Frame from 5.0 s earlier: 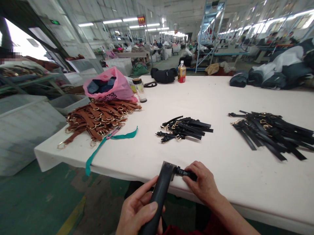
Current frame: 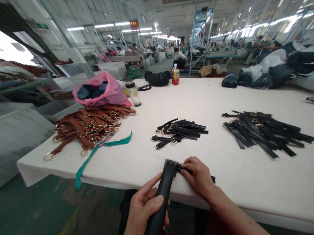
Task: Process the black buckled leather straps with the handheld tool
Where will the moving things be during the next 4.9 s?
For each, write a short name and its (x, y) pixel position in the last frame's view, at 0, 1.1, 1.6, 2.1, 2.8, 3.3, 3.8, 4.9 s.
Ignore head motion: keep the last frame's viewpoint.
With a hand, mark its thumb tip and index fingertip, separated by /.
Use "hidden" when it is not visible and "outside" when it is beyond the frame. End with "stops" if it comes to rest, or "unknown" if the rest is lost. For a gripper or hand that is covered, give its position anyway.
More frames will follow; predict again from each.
black buckled leather strap: (195, 174) (193, 175) (197, 183) (194, 178) stops
left hand: (162, 193)/(161, 174) (164, 197)/(164, 176) (165, 198)/(164, 176) (157, 204)/(159, 179) (162, 195)/(164, 174) (165, 191)/(166, 172) (158, 188)/(159, 169) (156, 203)/(161, 179)
right hand: (183, 169)/(181, 170) (184, 169)/(187, 173) (188, 153)/(192, 162) (188, 177)/(186, 174) stops

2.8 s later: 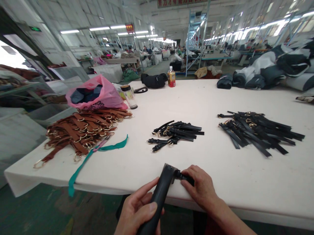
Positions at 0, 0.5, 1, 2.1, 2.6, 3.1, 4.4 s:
left hand: (157, 201)/(160, 178) (160, 196)/(162, 176) (153, 193)/(155, 173) (152, 209)/(157, 183) (158, 199)/(161, 176) (150, 205)/(154, 180) (158, 196)/(160, 174)

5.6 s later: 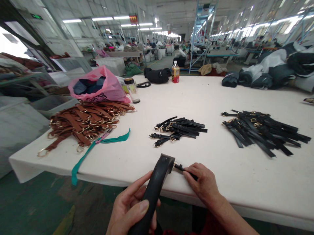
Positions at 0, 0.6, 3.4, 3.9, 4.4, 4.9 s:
black buckled leather strap: (193, 176) (193, 176) (188, 177) (187, 177) (185, 175) (191, 176)
pink thread snips with teal ribbon: (102, 137) (102, 137) (102, 137) (102, 135) (103, 140) (149, 175)
right hand: (186, 173)/(183, 171) (186, 174)/(183, 171) (185, 180)/(185, 173) (187, 181)/(184, 174) (174, 171)/(173, 168) (175, 169)/(172, 172)

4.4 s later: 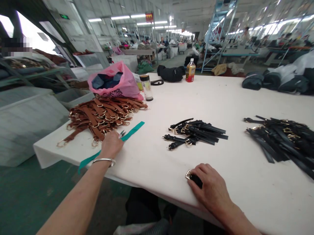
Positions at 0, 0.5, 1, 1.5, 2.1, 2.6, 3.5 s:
black buckled leather strap: (205, 187) (214, 190) stops
pink thread snips with teal ribbon: (118, 137) (167, 183) (182, 186) (183, 186) (185, 187) stops
left hand: (126, 133)/(123, 129) (169, 186)/(173, 178) (180, 192)/(188, 185) (183, 190)/(189, 183) (183, 191)/(189, 186) stops

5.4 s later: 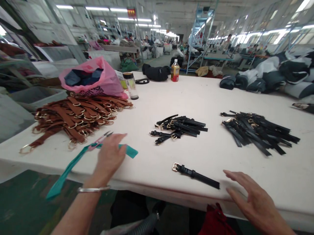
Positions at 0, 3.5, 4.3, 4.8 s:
black handheld electric trimmer: hidden hidden (163, 210) (158, 196)
right hand: (228, 190)/(224, 172) outside/(153, 210) outside/(137, 234) (147, 226)/(132, 221)

